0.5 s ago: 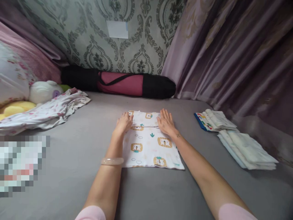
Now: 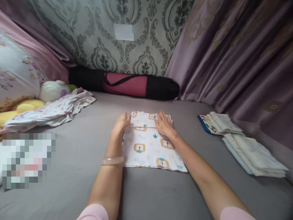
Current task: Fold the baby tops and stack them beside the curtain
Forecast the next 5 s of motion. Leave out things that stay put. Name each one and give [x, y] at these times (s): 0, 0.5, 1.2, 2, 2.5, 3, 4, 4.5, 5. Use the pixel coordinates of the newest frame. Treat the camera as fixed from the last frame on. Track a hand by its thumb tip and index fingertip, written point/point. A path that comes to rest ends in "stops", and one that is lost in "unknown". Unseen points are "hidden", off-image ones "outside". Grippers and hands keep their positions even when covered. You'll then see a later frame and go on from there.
white baby top with lion print: [153, 139] [153, 139] [153, 139] [153, 139] [153, 139] [152, 139] [153, 135] [152, 127] [150, 123]
right hand: [156, 120]/[157, 114] [147, 121]/[147, 115] [128, 121]/[129, 114] [164, 154]/[160, 141] [182, 175]/[174, 169] [186, 172]/[179, 171] [191, 153]/[186, 152] [180, 125]/[180, 124] [174, 117]/[173, 115]

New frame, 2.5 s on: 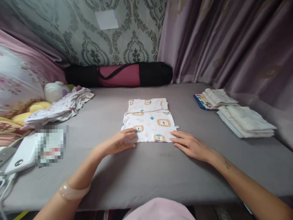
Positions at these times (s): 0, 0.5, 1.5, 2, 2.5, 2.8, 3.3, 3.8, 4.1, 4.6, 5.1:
white baby top with lion print: [149, 120] [149, 120] [149, 115] [148, 109] [148, 107] stops
left hand: [135, 144]/[139, 137] [121, 144]/[127, 143] [120, 126]/[121, 126] [123, 106]/[122, 107] [125, 102]/[127, 100] [127, 102]/[128, 101] [128, 102]/[127, 103] [126, 100]/[126, 100] [127, 101]/[127, 101] [127, 101]/[127, 101] [142, 108]/[142, 102]
right hand: [176, 144]/[169, 141] [180, 141]/[174, 142] [182, 124]/[178, 125] [173, 104]/[173, 103] [168, 99]/[168, 98] [167, 100]/[168, 99] [168, 101]/[169, 102] [169, 98]/[170, 100] [168, 99]/[170, 101] [172, 100]/[170, 100] [144, 108]/[144, 102]

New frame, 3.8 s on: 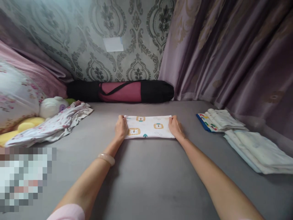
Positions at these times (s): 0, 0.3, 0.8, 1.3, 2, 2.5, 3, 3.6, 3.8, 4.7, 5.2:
left hand: [125, 119]/[125, 118] [126, 119]/[126, 119] [126, 120]/[126, 120] [142, 127]/[142, 121] [132, 129]/[129, 123] [126, 132]/[126, 125] [127, 133]/[129, 127] [127, 133]/[129, 127] [127, 133]/[129, 127] [124, 131]/[126, 126] [123, 129]/[124, 124]
right hand: [171, 118]/[171, 119] [170, 119]/[171, 120] [174, 121]/[172, 120] [144, 128]/[144, 121] [159, 128]/[159, 121] [164, 125]/[166, 118] [159, 127]/[160, 121] [147, 129]/[148, 122] [146, 128]/[146, 122] [129, 127]/[131, 121] [123, 130]/[123, 123]

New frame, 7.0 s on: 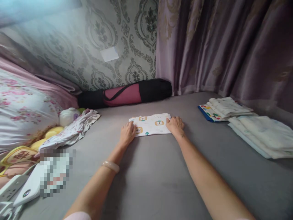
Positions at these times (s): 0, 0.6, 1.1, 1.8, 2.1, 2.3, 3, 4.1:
white baby top with lion print: [150, 125] [150, 125] [144, 124] [136, 126] stops
left hand: [135, 126]/[134, 123] [150, 122]/[150, 117] [152, 123]/[151, 117] [126, 127]/[129, 128] [125, 124]/[129, 129] [130, 128]/[129, 130] [126, 128]/[123, 127] [121, 128]/[121, 127]
right hand: [168, 119]/[173, 120] [165, 118]/[165, 122] [154, 118]/[152, 113] [128, 124]/[129, 121] [129, 123]/[130, 120] [141, 113]/[139, 111] [135, 123]/[139, 116] [127, 125]/[131, 118]

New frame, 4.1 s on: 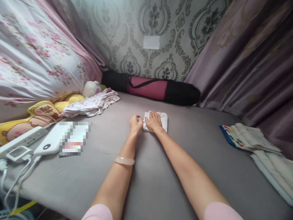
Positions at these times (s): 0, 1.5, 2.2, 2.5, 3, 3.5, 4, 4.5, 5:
white baby top with lion print: [155, 122] [155, 122] [159, 122] [164, 127] [172, 136] [167, 134] stops
left hand: [140, 119]/[140, 117] [151, 121]/[143, 122] [156, 117]/[153, 117] unknown
right hand: [146, 118]/[150, 112] [178, 136]/[172, 132] [192, 130]/[184, 129] [192, 129]/[184, 129] [192, 130]/[186, 131] [192, 130]/[186, 130] [196, 130]/[189, 130] [199, 129]/[189, 130] [190, 130]/[183, 132]

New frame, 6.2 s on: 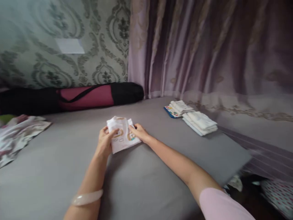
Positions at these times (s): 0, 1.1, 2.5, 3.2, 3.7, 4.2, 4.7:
white baby top with lion print: [124, 134] [212, 112] [208, 116] [208, 116] [208, 116] hidden hidden
left hand: [120, 129]/[115, 127] [142, 139]/[142, 137] [145, 139]/[143, 138] [145, 140]/[143, 139] [134, 128]/[132, 129] [86, 128]/[87, 129] outside
right hand: [128, 127]/[131, 129] [212, 109]/[213, 105] unknown

